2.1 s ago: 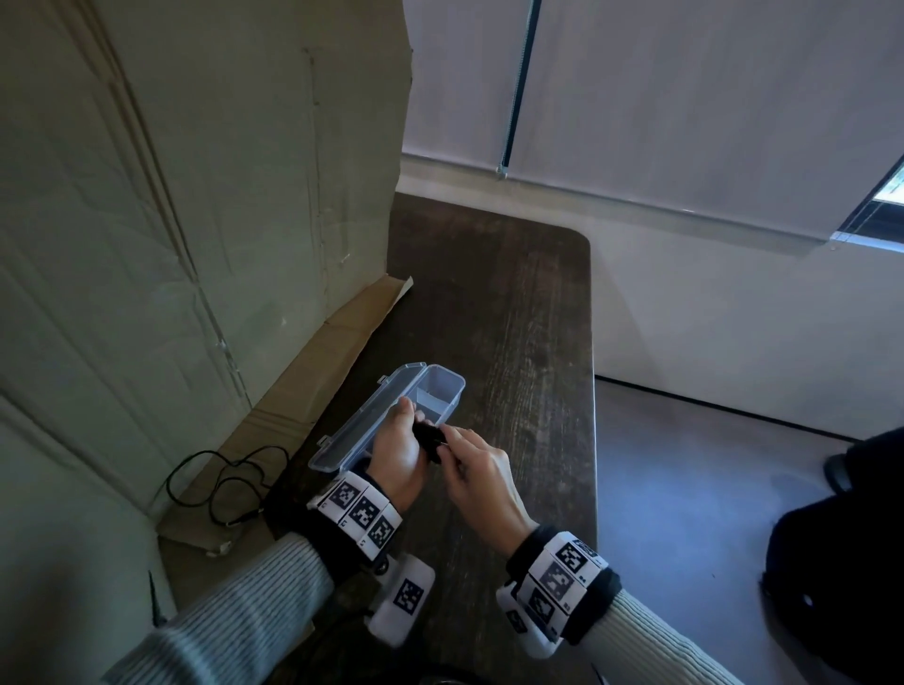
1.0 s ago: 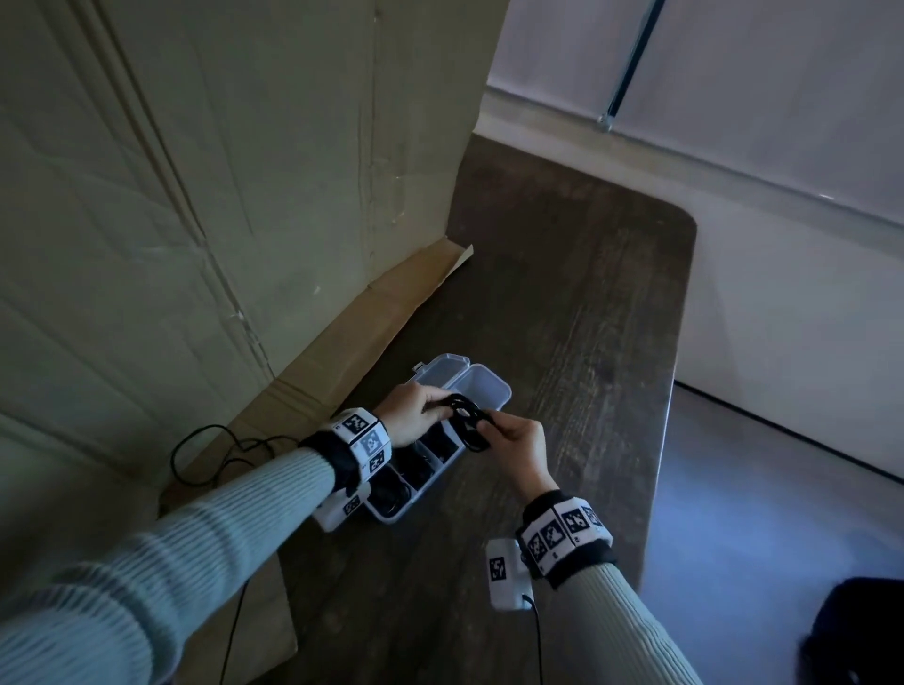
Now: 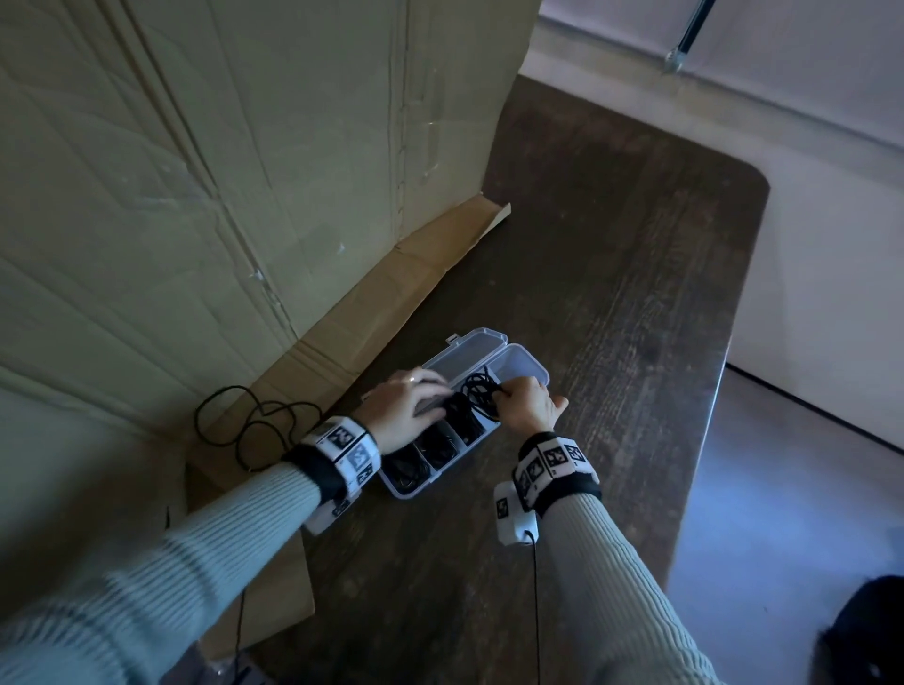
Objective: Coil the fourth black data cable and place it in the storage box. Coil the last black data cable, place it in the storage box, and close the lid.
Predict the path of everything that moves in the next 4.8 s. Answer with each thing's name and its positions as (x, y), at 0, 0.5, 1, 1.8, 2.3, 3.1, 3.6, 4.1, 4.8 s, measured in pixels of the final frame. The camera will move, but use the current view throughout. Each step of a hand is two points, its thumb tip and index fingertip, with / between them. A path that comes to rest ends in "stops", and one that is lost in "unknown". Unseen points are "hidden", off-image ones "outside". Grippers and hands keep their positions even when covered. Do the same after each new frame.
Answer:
coiled black data cable: (482, 393) (494, 407) (496, 405) (497, 404) (496, 405) (494, 414) stops
black data cable: (254, 422) (254, 422) (254, 422) (254, 422) (254, 422) (254, 422) (251, 447) (267, 467) (355, 548)
left hand: (441, 411)/(449, 392) (484, 397)/(496, 392) (502, 393)/(498, 388) (482, 409)/(474, 403) (480, 406)/(477, 402) (306, 444)/(305, 409) (315, 480)/(295, 445) (336, 540)/(330, 487) (427, 587)/(418, 501)
right hand: (503, 392)/(497, 405) (514, 402)/(513, 407) (504, 404)/(500, 413) (496, 403)/(492, 404) (507, 407)/(500, 407) (582, 576)/(582, 547) (569, 659)/(585, 605) (570, 661)/(584, 608) (571, 630)/(572, 597)

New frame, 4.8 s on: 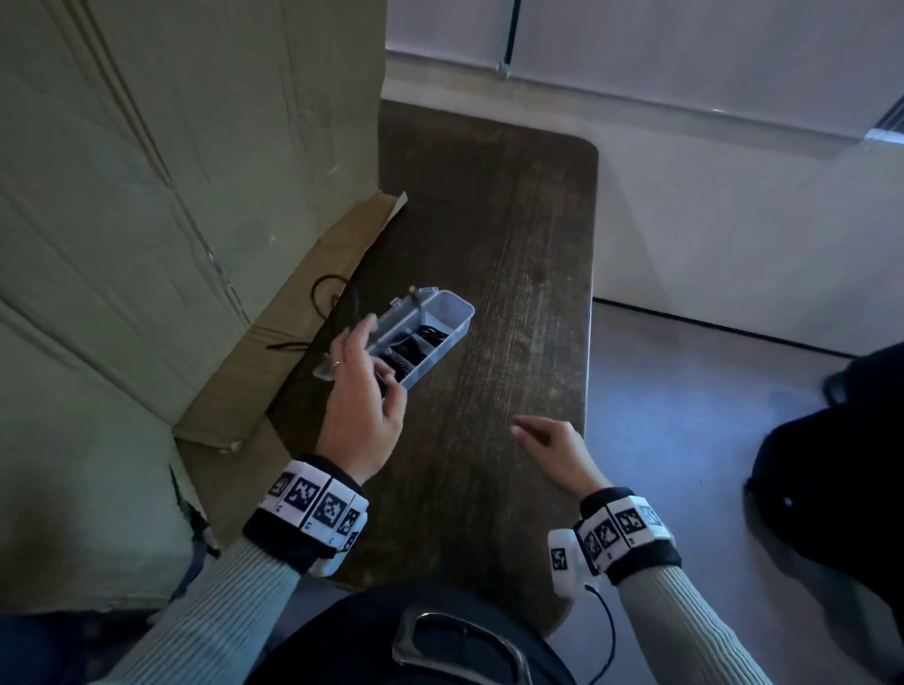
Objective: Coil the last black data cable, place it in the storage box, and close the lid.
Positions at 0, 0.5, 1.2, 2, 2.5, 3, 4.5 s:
black data cable: (339, 314) (484, 431) (516, 393) (506, 402) (500, 413) (434, 388) (460, 383)
left hand: (395, 374)/(375, 319) (440, 410)/(456, 405) (403, 382)/(383, 393) (522, 459)/(522, 445) (473, 351)/(489, 378) (388, 290)/(399, 303) (407, 301)/(441, 315)
right hand: (512, 430)/(511, 419) (552, 378)/(521, 387) (691, 405)/(680, 402) (553, 414)/(543, 388) (516, 397)/(507, 413) (472, 448)/(463, 474) (485, 408)/(468, 409)

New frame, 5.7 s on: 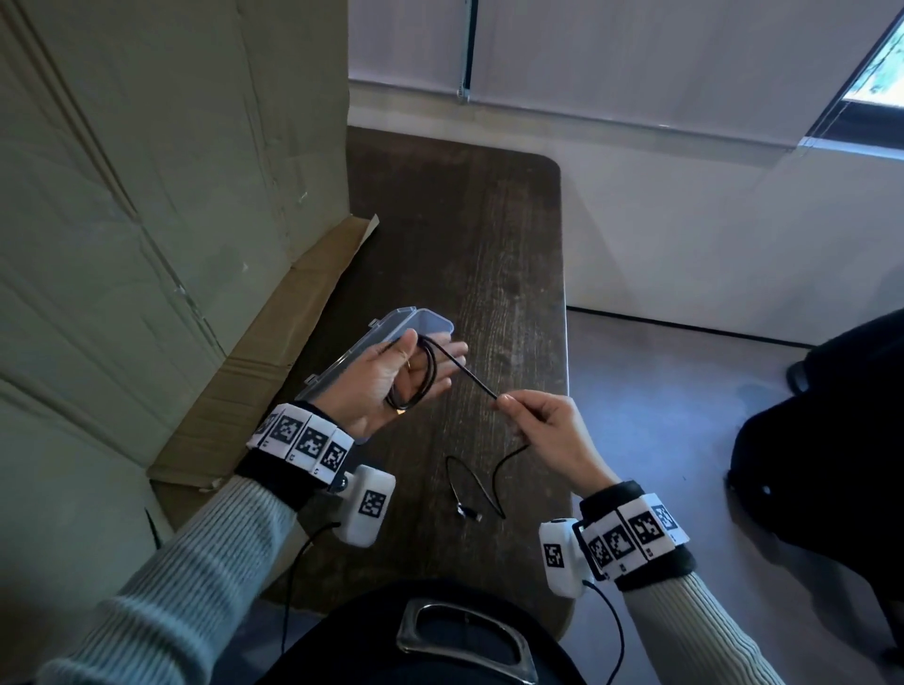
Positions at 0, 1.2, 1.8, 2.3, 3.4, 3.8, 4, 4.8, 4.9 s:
black data cable: (445, 379) (445, 403) (413, 343) (384, 332) (415, 387) (452, 388) (431, 370) (440, 394) (439, 401)
left hand: (413, 331)/(452, 340) (464, 395)/(471, 416) (403, 305)/(440, 310) (362, 285)/(383, 294) (422, 318)/(420, 346) (477, 420)/(479, 410) (454, 353)/(474, 355) (449, 343)/(464, 388) (457, 344)/(474, 393)
right hand: (502, 397)/(489, 402) (469, 380)/(475, 387) (499, 373)/(483, 380) (462, 417)/(444, 417) (451, 426)/(432, 429) (489, 358)/(477, 358) (500, 360)/(490, 368) (436, 415)/(426, 415) (449, 388)/(443, 386)

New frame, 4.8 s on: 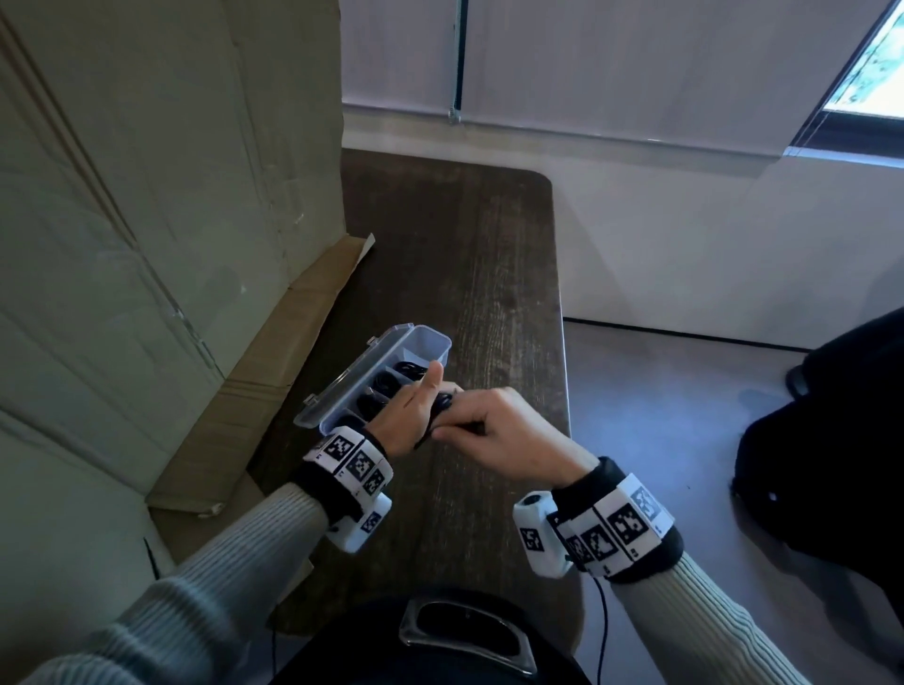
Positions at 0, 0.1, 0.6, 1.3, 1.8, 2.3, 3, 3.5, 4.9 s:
black data cable: (439, 411) (438, 418) (446, 405) (449, 386) (437, 395) (451, 347) (466, 362) (482, 408) (477, 412)
clear plastic storage box: (376, 384) (376, 384) (376, 384) (376, 384) (376, 384) (373, 371) (400, 404) (407, 417) (414, 422)
left hand: (447, 360)/(464, 404) (455, 361)/(473, 410) (463, 376)/(473, 367) (452, 351)/(474, 347) (438, 360)/(454, 369) (329, 421)/(333, 415) (336, 459)/(345, 445) (365, 427)/(366, 411) (468, 400)/(467, 400)
right hand: (436, 433)/(426, 433) (448, 405)/(442, 403) (478, 385)/(471, 372) (472, 384)/(468, 370) (445, 390)/(441, 379) (454, 341)/(460, 335) (470, 358)/(475, 360) (485, 398)/(490, 396) (482, 399)/(485, 411)

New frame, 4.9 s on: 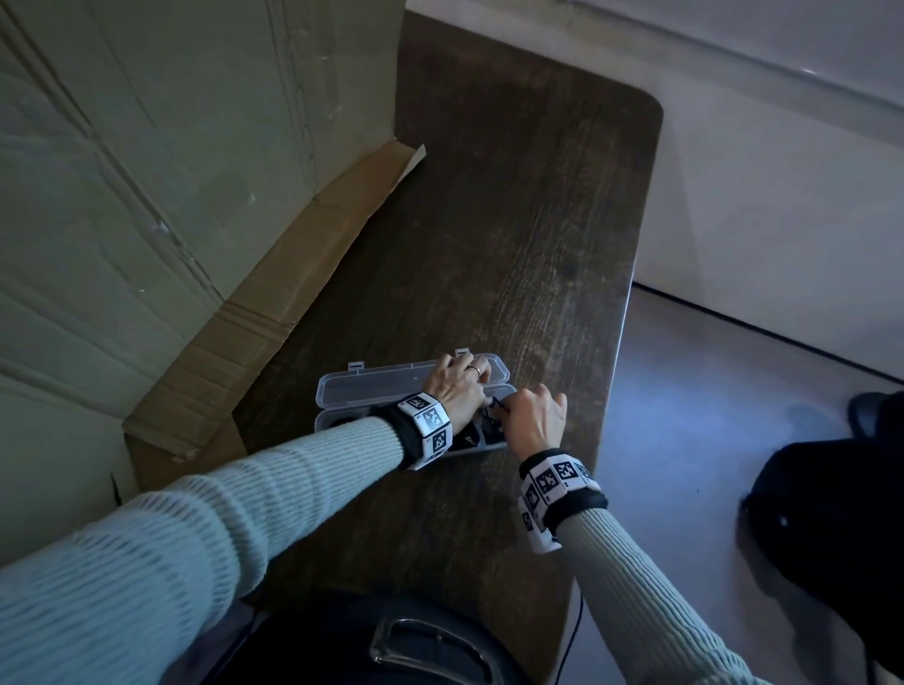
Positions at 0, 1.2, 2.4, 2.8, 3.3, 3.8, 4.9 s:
black data cable: (496, 412) (513, 424) (504, 437) stops
clear plastic storage box: (417, 407) (417, 407) (427, 423) (427, 423) (428, 424) (430, 417) (440, 435)
left hand: (488, 397)/(488, 392) (511, 410)/(509, 397) (376, 389)/(378, 383) (347, 398)/(348, 387) (335, 398)/(334, 386) (337, 376)/(323, 372) (375, 470)/(385, 402)
right hand: (506, 397)/(505, 410) (529, 421)/(526, 418) (510, 424)/(514, 424) (514, 434)/(516, 432) (510, 432)/(514, 438) (520, 417)/(533, 397) (498, 472)/(503, 427)

